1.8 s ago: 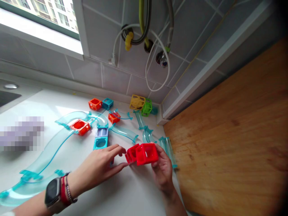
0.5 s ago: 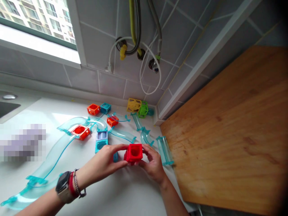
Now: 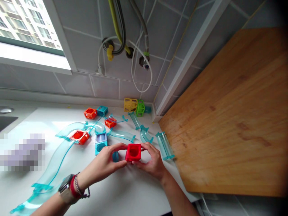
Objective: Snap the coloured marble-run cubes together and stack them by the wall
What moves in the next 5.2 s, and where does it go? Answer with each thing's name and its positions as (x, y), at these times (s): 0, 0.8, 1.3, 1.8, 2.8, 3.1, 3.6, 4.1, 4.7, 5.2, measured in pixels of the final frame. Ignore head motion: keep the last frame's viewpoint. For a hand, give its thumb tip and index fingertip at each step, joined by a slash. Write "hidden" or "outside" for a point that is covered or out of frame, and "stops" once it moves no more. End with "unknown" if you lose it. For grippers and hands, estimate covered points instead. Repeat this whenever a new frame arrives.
red cube stack: (133, 153) (133, 152) (132, 152) (126, 96) (133, 104) (132, 108) (133, 107) (136, 107) stops
left hand: (130, 160)/(131, 149) (126, 159)/(127, 146) (125, 160)/(129, 145) (125, 104)/(120, 93) (132, 103)/(132, 102) (132, 106)/(132, 106) (133, 105)/(132, 104) (134, 106)/(131, 101) (83, 181)/(87, 162) (89, 155)/(95, 141)
right hand: (132, 165)/(137, 145) (133, 166)/(137, 142) (133, 169)/(135, 144) (130, 147)/(130, 136) (136, 129)/(139, 125) (141, 129)/(138, 127) (141, 132)/(139, 129) (142, 131)/(139, 128) (132, 131)/(132, 122) (98, 183)/(100, 158)

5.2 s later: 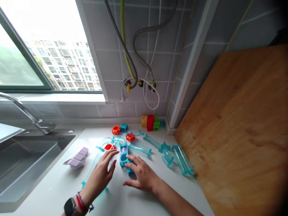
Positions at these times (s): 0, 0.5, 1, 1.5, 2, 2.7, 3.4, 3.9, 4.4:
purple cube: (124, 150) (126, 155) (128, 159) (125, 160) (131, 144) (159, 117) (156, 117) stops
turquoise cube: (124, 160) (129, 164) (131, 165) (134, 161) (136, 159) (137, 157) stops
turquoise cube: (131, 170) (134, 171) (136, 169) (139, 163) hidden hidden hidden hidden hidden
left hand: (117, 161)/(121, 150) (120, 157)/(126, 147) (124, 163)/(133, 153) (123, 165)/(127, 152) (130, 147)/(130, 138) (162, 115)/(160, 113) (156, 118)/(155, 115) (156, 119)/(156, 115) (154, 119)/(154, 114)
right hand: (123, 186)/(124, 165) (127, 178)/(132, 171) (130, 175)/(132, 168) (133, 164)/(136, 146) (134, 166)/(135, 149) (135, 161)/(136, 150) stops

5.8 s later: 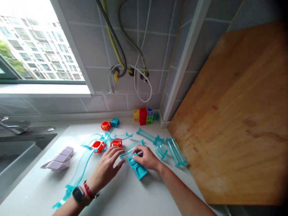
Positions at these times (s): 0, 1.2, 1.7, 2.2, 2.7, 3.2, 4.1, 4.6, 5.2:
turquoise cube: (134, 161) (133, 154) (136, 147) (128, 155) (128, 157) (128, 158) (128, 158) (129, 161) (132, 174)
turquoise cube: (140, 171) (118, 157) (119, 158) (121, 163) (117, 164) (116, 165) (117, 163) (118, 167) (126, 177)
left hand: (124, 160)/(127, 152) (119, 159)/(120, 152) (121, 161)/(120, 151) (126, 166)/(126, 154) (124, 167)/(124, 155) (125, 169)/(122, 154) (126, 170)/(123, 153) (126, 173)/(126, 158) (128, 189)/(133, 169)
right hand: (133, 158)/(132, 155) (134, 156)/(134, 146) (138, 147)/(140, 143) (128, 163)/(132, 147) (126, 166)/(131, 149) (127, 170)/(130, 150) (130, 166)/(123, 150) (130, 169)/(125, 152) (136, 153)/(135, 160)

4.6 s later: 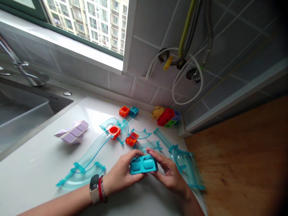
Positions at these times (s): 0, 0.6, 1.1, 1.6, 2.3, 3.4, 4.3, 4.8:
red cube stack: (165, 117) (165, 117) (165, 117) (165, 117) (165, 117) (165, 117) (156, 115) (158, 115)
purple cube: (177, 116) (177, 116) (177, 116) (177, 116) (177, 116) (178, 116) (165, 117) (167, 116)
turquoise cube: (150, 164) (150, 180) (148, 179) (150, 184) (149, 188) (150, 179) stops
turquoise cube: (136, 166) (142, 180) (140, 178) hidden hidden hidden hidden hidden
green cube stack: (171, 123) (171, 123) (171, 123) (171, 123) (171, 123) (171, 123) (161, 124) (163, 123)
yellow cube stack: (158, 113) (158, 113) (158, 113) (158, 113) (158, 113) (158, 113) (153, 109) (153, 110)
left hand: (143, 175)/(145, 159) (143, 195)/(153, 175) (145, 189)/(152, 172) (146, 194)/(154, 181) (146, 198)/(154, 184) (147, 190)/(153, 175) stops
right hand: (152, 175)/(149, 153) (158, 158)/(154, 164) (149, 158)/(146, 162) (151, 157)/(146, 159) (148, 157)/(144, 160) (177, 119)/(183, 112) (175, 127)/(176, 124) (161, 124)/(163, 128)

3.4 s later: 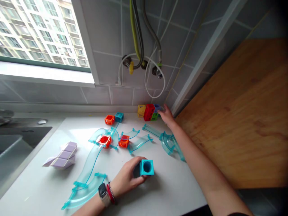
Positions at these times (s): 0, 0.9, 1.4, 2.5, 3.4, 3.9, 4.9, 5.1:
red cube stack: (148, 112) (140, 114) (142, 113) (144, 112) stops
purple cube: (158, 109) (147, 113) (150, 111) (152, 109) stops
turquoise cube: (147, 167) (147, 167) (147, 168) (149, 168) (148, 169) (142, 162) (140, 166) (138, 162)
turquoise cube: hidden hidden hidden (140, 171) (140, 172) (140, 173) (133, 170) (131, 167)
turquoise cube: (119, 117) (119, 117) (119, 117) (118, 118) (124, 122) (147, 130) (146, 156) (146, 153)
green cube stack: (155, 116) (146, 120) (148, 119) (150, 116) stops
left hand: (147, 177)/(148, 163) (147, 175)/(148, 164) (147, 177)/(149, 165) (148, 181)/(148, 166) (148, 181)/(148, 166) (144, 168)/(142, 160) (145, 174)/(144, 157) (145, 170)/(143, 153)
right hand: (158, 111)/(161, 104) (158, 119)/(158, 115) (147, 120)/(150, 123) (120, 124)/(114, 116) (124, 126)/(120, 119) (149, 115)/(143, 120) (150, 161)/(141, 150) (150, 161)/(145, 143)

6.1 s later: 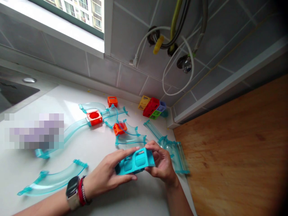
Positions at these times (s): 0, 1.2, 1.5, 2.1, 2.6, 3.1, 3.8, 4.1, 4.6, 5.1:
turquoise cube: (128, 164) (132, 157) (135, 155) (135, 155) (136, 141) (142, 103) (142, 105) (142, 104) (144, 105) (144, 105)
turquoise cube: (119, 169) (122, 163) (122, 160) (122, 160) (137, 152) (140, 110) (141, 110) (140, 111) (143, 111) (143, 111)
turquoise cube: (144, 159) (143, 153) (151, 150) (151, 149) (137, 129) (144, 96) (143, 99) (143, 98) (146, 98) (146, 99)
left hand: (136, 177)/(139, 149) (132, 172)/(132, 146) (134, 170)/(132, 149) (133, 167)/(135, 149) (136, 149)/(135, 133) (147, 101)/(145, 101) (145, 104)/(143, 103) (144, 103)/(142, 98) (149, 103)/(148, 101) (149, 103)/(147, 102)
right hand: (145, 171)/(146, 149) (136, 171)/(136, 149) (146, 166)/(144, 146) (145, 164)/(143, 151) (156, 152)/(143, 143) (151, 147)/(140, 145) (143, 150)/(133, 147) (138, 152)/(130, 148) (142, 151)/(135, 146) (163, 109)/(161, 103)

